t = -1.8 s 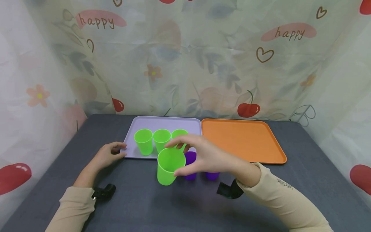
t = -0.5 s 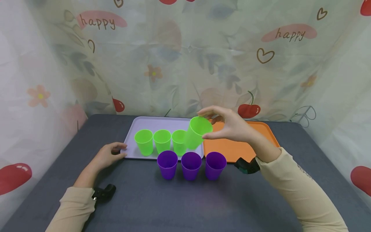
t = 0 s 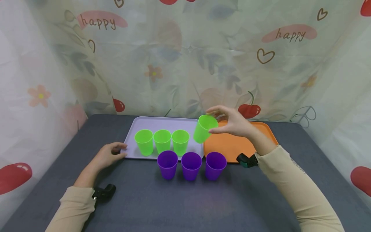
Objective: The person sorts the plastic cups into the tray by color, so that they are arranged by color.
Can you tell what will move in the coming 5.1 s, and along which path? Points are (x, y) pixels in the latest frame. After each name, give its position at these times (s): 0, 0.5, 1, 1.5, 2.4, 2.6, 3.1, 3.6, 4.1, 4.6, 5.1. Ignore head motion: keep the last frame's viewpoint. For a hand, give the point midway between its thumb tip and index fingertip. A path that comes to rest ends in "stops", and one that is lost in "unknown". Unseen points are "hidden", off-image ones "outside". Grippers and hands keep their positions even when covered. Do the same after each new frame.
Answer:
green plastic cup: (205, 128) (201, 138) (199, 141) stops
right hand: (207, 122) (202, 131) (200, 133) (198, 135) (205, 130) (215, 127) (254, 134) (274, 149) (272, 155) stops

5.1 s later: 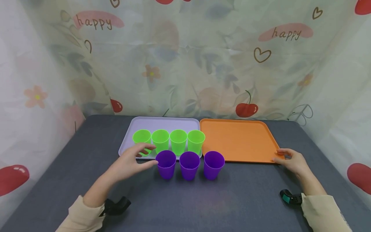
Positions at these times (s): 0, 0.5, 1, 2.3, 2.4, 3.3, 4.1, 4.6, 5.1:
purple plastic cup: (166, 164) (166, 164) (165, 163) (182, 131) (185, 130) (211, 128) (216, 136) (216, 139) (216, 140)
left hand: (158, 154) (168, 158) (169, 156) (184, 128) (187, 127) (212, 125) (217, 132) (217, 134) (216, 136)

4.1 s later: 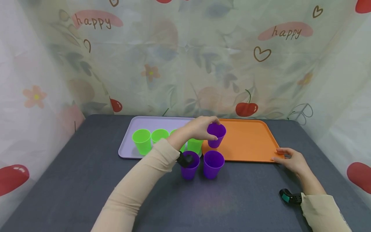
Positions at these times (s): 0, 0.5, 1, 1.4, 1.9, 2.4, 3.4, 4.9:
left hand: (217, 131) (216, 134) (216, 135) (217, 133) (211, 133) (200, 147) (190, 158) (190, 154)

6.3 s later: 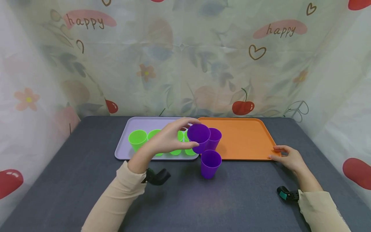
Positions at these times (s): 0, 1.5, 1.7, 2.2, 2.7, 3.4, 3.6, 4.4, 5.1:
purple plastic cup: (199, 138) (234, 136) (234, 137) (232, 140) (232, 141) (228, 143) stops
left hand: (199, 134) (233, 131) (234, 131) (232, 134) (231, 135) (229, 137) (229, 138) (230, 137) (219, 139)

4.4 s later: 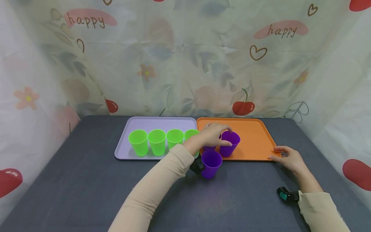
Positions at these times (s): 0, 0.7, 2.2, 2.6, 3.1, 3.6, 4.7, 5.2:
purple plastic cup: (211, 164) (211, 164) (211, 164) (211, 165) (211, 165) (211, 165) (219, 159) (229, 155)
left hand: (230, 137) (220, 140) (210, 160) (211, 160) (210, 160) (212, 159) (221, 155) (230, 152)

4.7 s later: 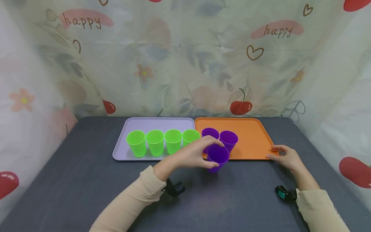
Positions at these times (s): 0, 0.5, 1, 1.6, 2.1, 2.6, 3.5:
purple plastic cup: (217, 159) (227, 155) (236, 153) (245, 149) (248, 146) (250, 143) (246, 143)
left hand: (219, 154) (228, 151) (237, 149) (246, 147) (248, 144) (250, 141) (250, 138)

